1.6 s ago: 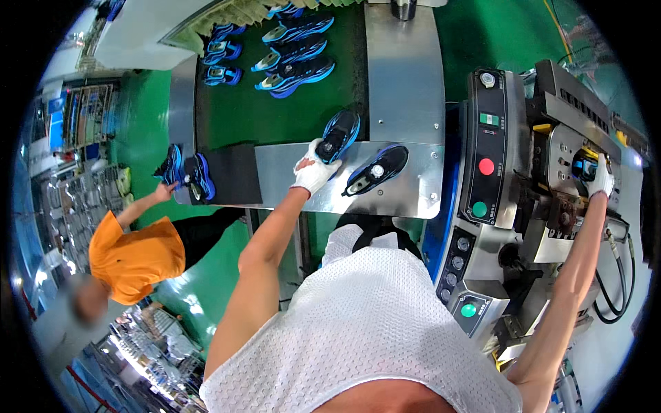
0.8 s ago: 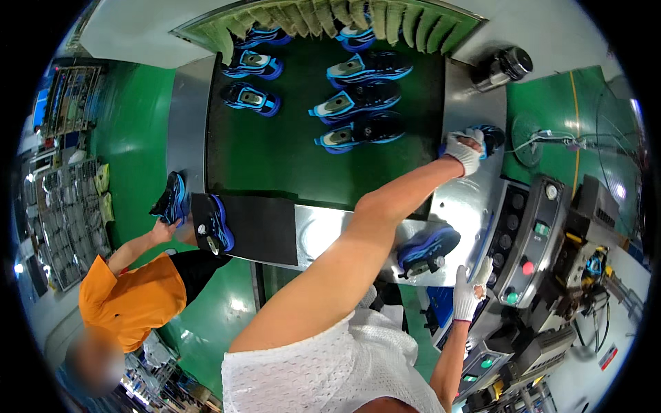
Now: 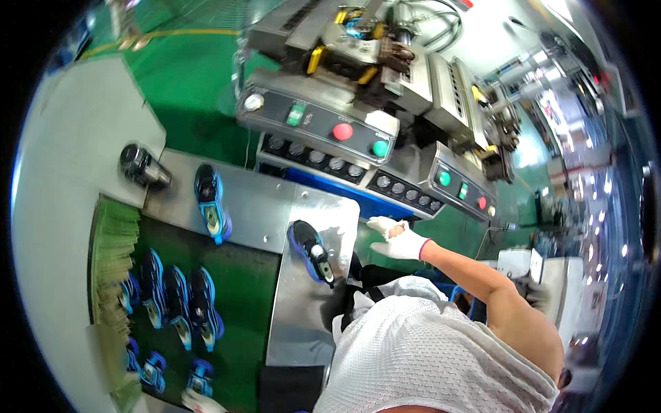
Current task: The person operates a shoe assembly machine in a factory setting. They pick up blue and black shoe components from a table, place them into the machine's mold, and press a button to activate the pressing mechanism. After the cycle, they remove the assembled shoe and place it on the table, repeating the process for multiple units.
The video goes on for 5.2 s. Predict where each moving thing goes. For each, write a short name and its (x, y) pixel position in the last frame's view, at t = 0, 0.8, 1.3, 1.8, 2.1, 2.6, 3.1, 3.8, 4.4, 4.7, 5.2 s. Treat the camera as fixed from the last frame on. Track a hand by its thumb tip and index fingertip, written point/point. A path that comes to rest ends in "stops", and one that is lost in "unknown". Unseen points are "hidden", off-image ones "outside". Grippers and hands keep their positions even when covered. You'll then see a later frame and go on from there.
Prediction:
black and purple sneaker: (311, 252) (311, 252) (311, 252) (307, 245) (298, 234) (305, 232) stops
black and cyan sneaker: (200, 380) (459, 194) (461, 224) (444, 212) (441, 203) (439, 193) (460, 194) (492, 204) (487, 208) (477, 131) (453, 120)
black and purple sneaker: hidden hidden hidden hidden hidden hidden (500, 112) (489, 123) (469, 118) (466, 154) (347, 221)
left hand: (192, 395)/(185, 395) (476, 181)/(483, 162) (319, 182)/(302, 173) (304, 243)/(292, 231) (300, 231)/(286, 220) (398, 191)/(397, 168) (446, 176)/(442, 164) (481, 133)/(470, 116) (466, 117)/(453, 112) (452, 167)/(440, 149) (346, 242)/(323, 229)
right hand: (373, 248)/(368, 225) (453, 210)/(442, 198) (473, 251)/(472, 255) (470, 231)/(464, 228) (461, 226)/(455, 223) (454, 212)/(443, 202) (469, 217)/(462, 197) (494, 219)/(491, 217) (496, 221)/(494, 218) (487, 131)/(483, 131) (446, 119)/(450, 122)

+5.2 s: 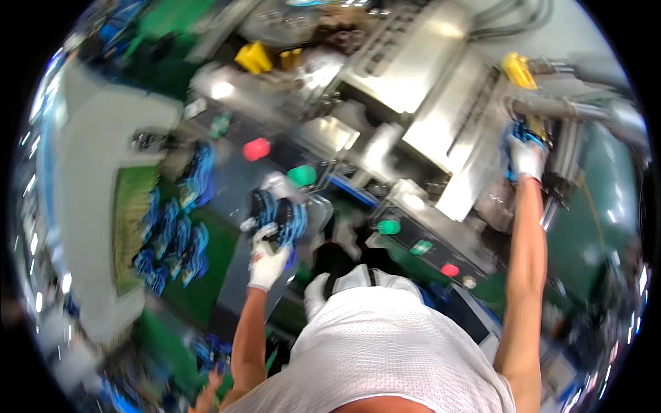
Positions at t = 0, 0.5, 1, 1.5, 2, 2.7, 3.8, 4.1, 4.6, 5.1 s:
black and cyan sneaker: outside outside outside outside outside outside (214, 176) (224, 259) (237, 255) (233, 209)
black and cyan sneaker: (525, 142) (528, 147) (542, 154) stops
black and purple sneaker: (290, 227) (292, 206) (281, 220) (279, 198) stops
black and cyan sneaker: (194, 253) (194, 253) (194, 253) (194, 253) (195, 248) (344, 186) (323, 15) (345, 25) (310, 11) (310, 11)
left hand: (288, 245)/(272, 224) (300, 218)/(281, 204) (268, 243)/(247, 224) (268, 224)/(258, 212) (202, 246)/(193, 239) (267, 110)/(260, 72) (216, 192)/(193, 174) (232, 264)/(214, 260) (256, 268)/(241, 271) (250, 224)/(232, 216)
right hand: (512, 137)/(519, 144) (529, 134)/(539, 141) (364, 226)/(382, 192) (299, 209)/(309, 185) (320, 258)/(336, 233) (364, 216)/(356, 195) (341, 3)/(343, 1) (348, 17)/(357, 17) (299, 56)/(322, 24) (285, 186)/(286, 147)

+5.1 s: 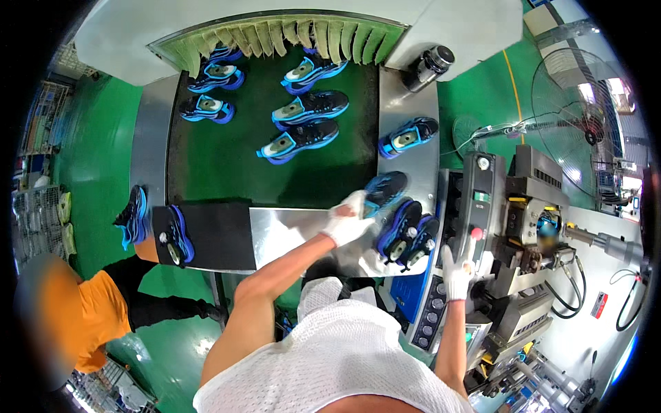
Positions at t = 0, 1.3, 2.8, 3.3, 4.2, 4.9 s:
black and cyan sneaker: (380, 195) (408, 163) stops
black and cyan sneaker: (517, 354) (517, 354) (517, 354) (517, 354) (517, 354) (506, 333)
black and cyan sneaker: (207, 108) (237, 168) (457, 376) (466, 378) (466, 389) (443, 390)
left hand: (373, 219)/(365, 191) (216, 159)/(214, 154) (440, 337)/(452, 333) (442, 335)/(450, 329) (506, 357)/(518, 340) (507, 334)/(508, 329)
right hand: (446, 250)/(474, 238) (380, 288)/(398, 269) (436, 381)/(435, 378) (445, 379)/(447, 377) (446, 384)/(442, 384) (425, 392)/(422, 388)

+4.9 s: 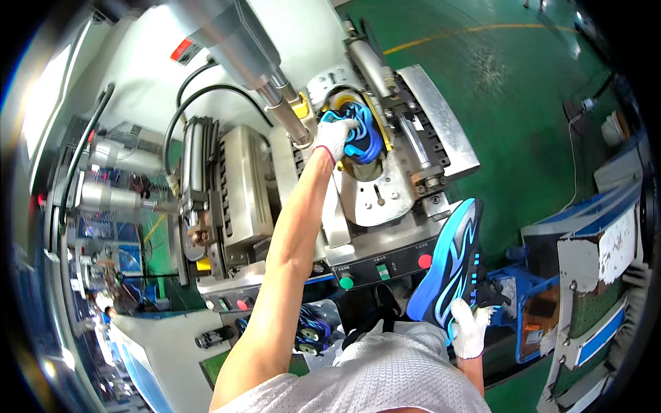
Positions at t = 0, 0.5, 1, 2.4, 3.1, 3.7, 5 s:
black and cyan sneaker: (262, 334) (262, 334) (262, 334) (262, 334) (253, 329) (285, 350) (605, 324)
black and cyan sneaker: (353, 131) (299, 308) (307, 388) (290, 351) (299, 344) (332, 352) hidden
black and cyan sneaker: (450, 268) (359, 133) (383, 106) (316, 141) stops
left hand: (356, 123)/(353, 124) (307, 333)/(293, 312) (323, 390)/(311, 399) (286, 340)/(290, 334) (266, 331)/(251, 333) (286, 363)/(275, 354) (468, 315)/(464, 308)
right hand: (453, 302)/(465, 284) (368, 124)/(373, 120) (379, 102)/(391, 98) (319, 354)/(313, 333) (314, 355)/(317, 333) (347, 365)/(371, 359) (564, 315)/(578, 299)

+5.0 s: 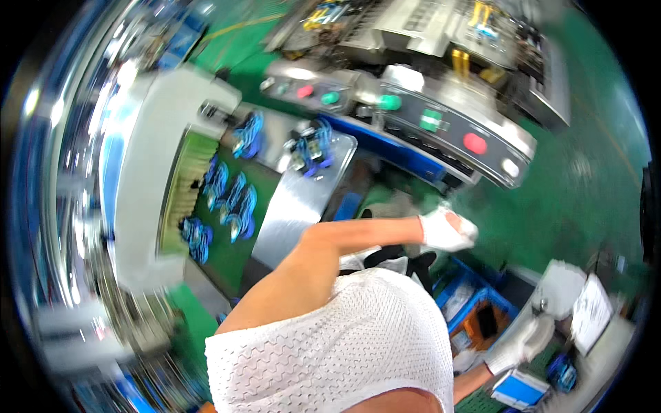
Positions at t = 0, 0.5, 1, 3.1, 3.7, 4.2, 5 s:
black and cyan sneaker: (325, 14) (325, 14) (325, 14) (266, 238) stops
black and cyan sneaker: (243, 212) (243, 212) (236, 204) (347, 27) (300, 19) stops
black and cyan sneaker: (200, 244) (200, 244) (200, 244) (200, 244) (200, 244) (208, 248) (245, 134)
left hand: (468, 244)/(467, 239) (243, 213)/(235, 210) (230, 208)/(221, 206) (272, 236)/(260, 243) (274, 238)/(261, 245) (205, 249)/(202, 257) (270, 155)/(269, 147)
right hand: (534, 321)/(550, 320) (390, 210)/(412, 208) (321, 175)/(342, 170) (337, 24)/(341, 26) (333, 113)/(320, 85) (332, 148)/(328, 122) (274, 170)/(272, 152)

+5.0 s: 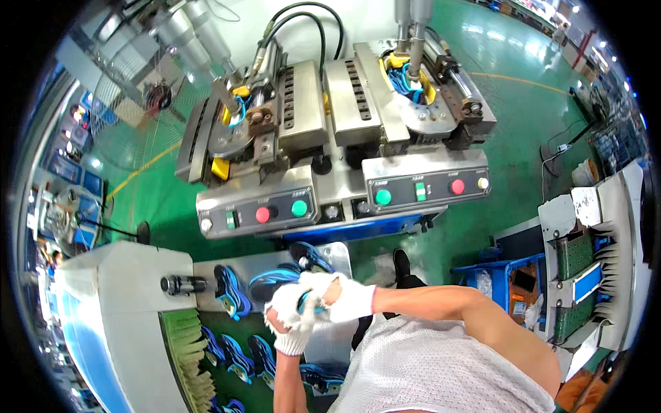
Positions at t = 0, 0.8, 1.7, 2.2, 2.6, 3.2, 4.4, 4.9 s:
black and cyan sneaker: (231, 291) (231, 291) (231, 291) (231, 291) (231, 291) (231, 291) (231, 277) (253, 291)
black and cyan sneaker: (406, 82) (409, 98) (323, 331) (310, 330) (312, 341) (318, 321) (307, 291) (351, 280)
black and cyan sneaker: (284, 288) (496, 198) (408, 95) stops
left hand: (317, 296)/(311, 288) (403, 107)/(387, 103) (341, 343)/(320, 352) (331, 327)/(316, 339) (332, 360)/(308, 359) (319, 365)/(318, 365) (238, 279)/(218, 281) (249, 297)/(241, 298)
right hand: (320, 308)/(307, 291) (492, 241)/(498, 230) (396, 99)/(403, 102) (375, 161)/(377, 133) (358, 255)/(338, 227) (344, 332)/(331, 310) (356, 299)/(352, 283) (379, 297)/(375, 283)

